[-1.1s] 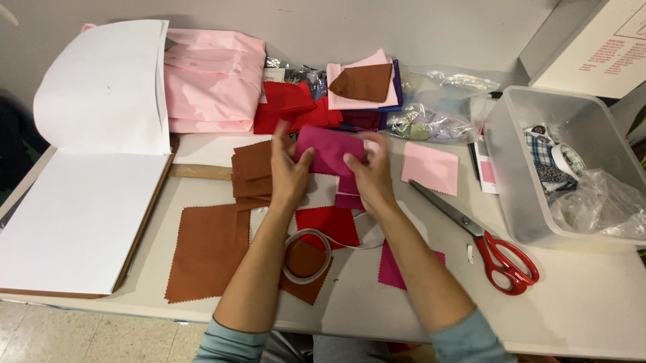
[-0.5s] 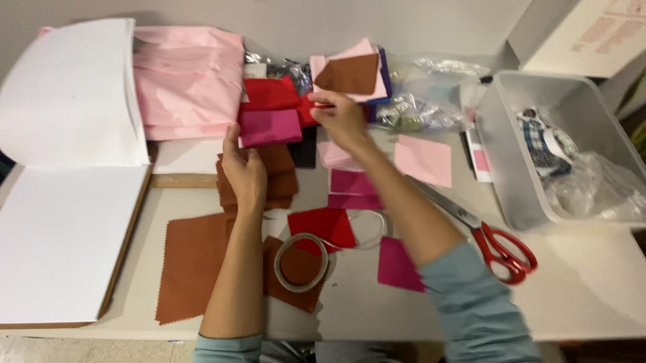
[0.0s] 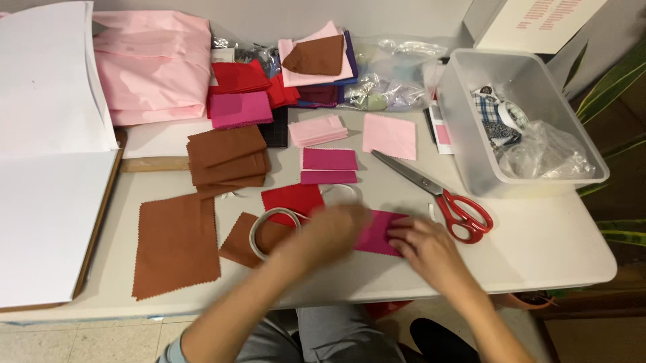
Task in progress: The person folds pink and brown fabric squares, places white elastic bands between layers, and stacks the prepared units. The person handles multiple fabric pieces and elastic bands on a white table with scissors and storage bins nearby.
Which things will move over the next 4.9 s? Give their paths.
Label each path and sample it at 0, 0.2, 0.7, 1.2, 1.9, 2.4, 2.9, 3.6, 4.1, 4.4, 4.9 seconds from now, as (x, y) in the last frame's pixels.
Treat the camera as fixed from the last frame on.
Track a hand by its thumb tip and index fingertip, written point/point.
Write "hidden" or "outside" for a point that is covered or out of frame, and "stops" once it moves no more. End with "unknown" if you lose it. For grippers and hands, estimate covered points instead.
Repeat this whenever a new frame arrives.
single magenta fabric square: (382, 233) (375, 234) (374, 246) (387, 245) stops
roll of thin white tape: (276, 232) (276, 232) (276, 232) (277, 230) (256, 212) (312, 222) (337, 231) (340, 245) stops
left hand: (352, 227)/(361, 221) (353, 269)/(360, 257) (353, 282)/(362, 266) (303, 244)/(292, 234) (258, 229)/(261, 218) (305, 242)/(303, 249) (310, 251)/(314, 253) (305, 270)/(309, 267) (308, 273)/(309, 271) (307, 272)/(308, 268) (314, 265)/(314, 263)
right hand: (390, 243)/(390, 240) (387, 251)/(378, 241) (364, 253)/(358, 243) (329, 231)/(322, 217) (326, 182)/(319, 178) (401, 225)/(394, 227) (404, 250)/(408, 254) (400, 250)/(406, 253) (400, 249)/(408, 253) (405, 252)/(406, 259) (399, 249)/(398, 254)

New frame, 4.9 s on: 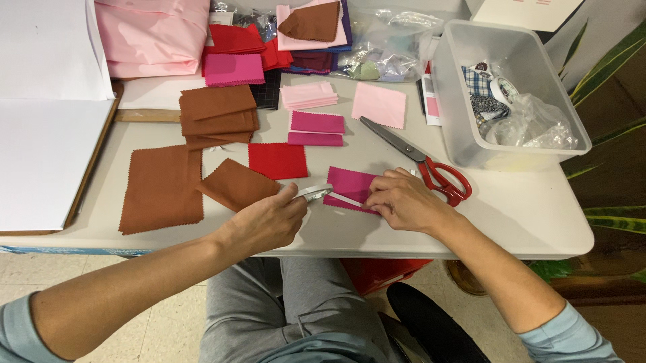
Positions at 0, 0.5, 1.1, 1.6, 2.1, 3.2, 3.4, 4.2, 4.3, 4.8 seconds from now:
single magenta fabric square: (352, 189) (352, 189) (352, 189) (349, 194) (343, 198) (366, 205) (364, 200) (360, 202) stops
roll of thin white tape: (313, 194) (310, 185) (309, 186) (308, 188) (291, 196) stops
left hand: (287, 213)/(289, 213) (307, 200)/(306, 203) (300, 180)/(312, 186) (304, 177)/(318, 185) (286, 177)/(298, 175) (362, 206)/(358, 200) (360, 205)/(352, 201) (346, 206)/(339, 207) stops
right hand: (373, 206)/(371, 210) (379, 206)/(378, 211) (378, 205)/(374, 210) (381, 209)/(361, 203) (368, 195)/(362, 201) (366, 208)/(366, 207) (365, 221)/(368, 216) (365, 226)/(373, 232) (364, 226)/(372, 232) (365, 226)/(369, 227)

